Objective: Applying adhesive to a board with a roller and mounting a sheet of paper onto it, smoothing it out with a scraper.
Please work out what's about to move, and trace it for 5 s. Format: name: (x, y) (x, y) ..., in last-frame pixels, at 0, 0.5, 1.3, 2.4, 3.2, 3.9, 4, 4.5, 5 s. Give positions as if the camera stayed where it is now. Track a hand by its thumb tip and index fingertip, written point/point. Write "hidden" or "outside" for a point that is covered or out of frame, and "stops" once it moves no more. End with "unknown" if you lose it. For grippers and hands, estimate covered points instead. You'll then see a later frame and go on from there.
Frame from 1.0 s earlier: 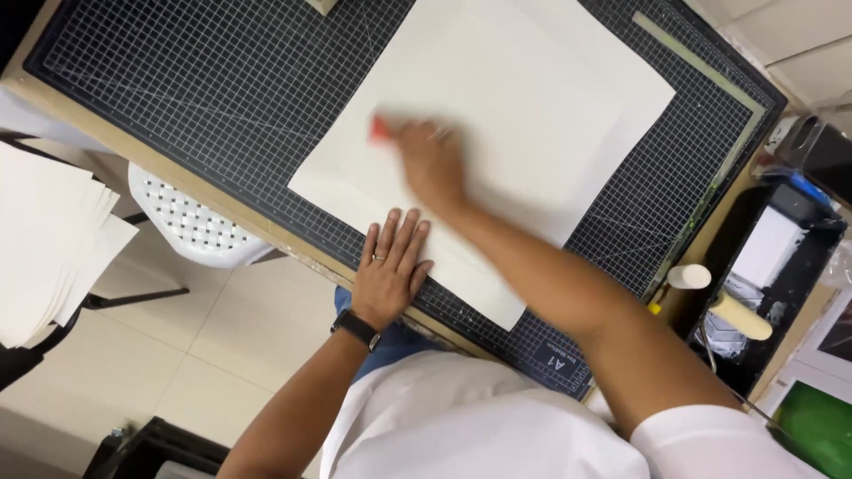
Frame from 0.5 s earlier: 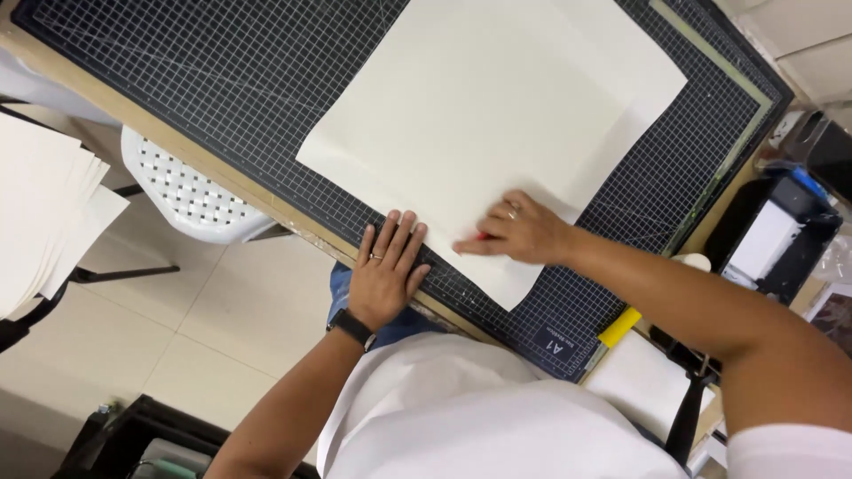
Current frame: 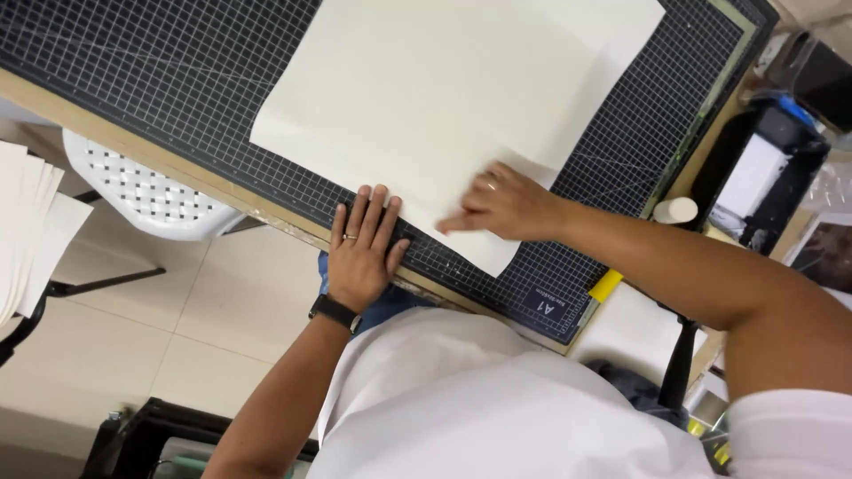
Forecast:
red plastic scraper: (468, 210) (476, 220) (492, 202) (397, 179) (415, 84) (661, 115) (658, 138) stops
white paper sheet mounted on a board: (457, 77) (457, 77) (457, 77) (457, 77) (457, 77) (457, 77) (457, 77) (392, 133) (327, 180)
left hand: (410, 242)/(400, 200) (411, 242)/(401, 200) (440, 219)/(441, 181) (393, 134)/(387, 86) (364, 133)/(353, 86) (311, 215)/(290, 186) (313, 231)/(285, 209) (329, 247)/(293, 243) (259, 251)/(232, 239)
right hand: (461, 209)/(431, 223) (469, 219)/(441, 230) (503, 212)/(488, 188) (432, 181)/(423, 176) (446, 100)/(439, 75) (645, 100)/(689, 76) (611, 48)/(640, 18) (474, 44)/(495, 26) (434, 81)/(449, 69)

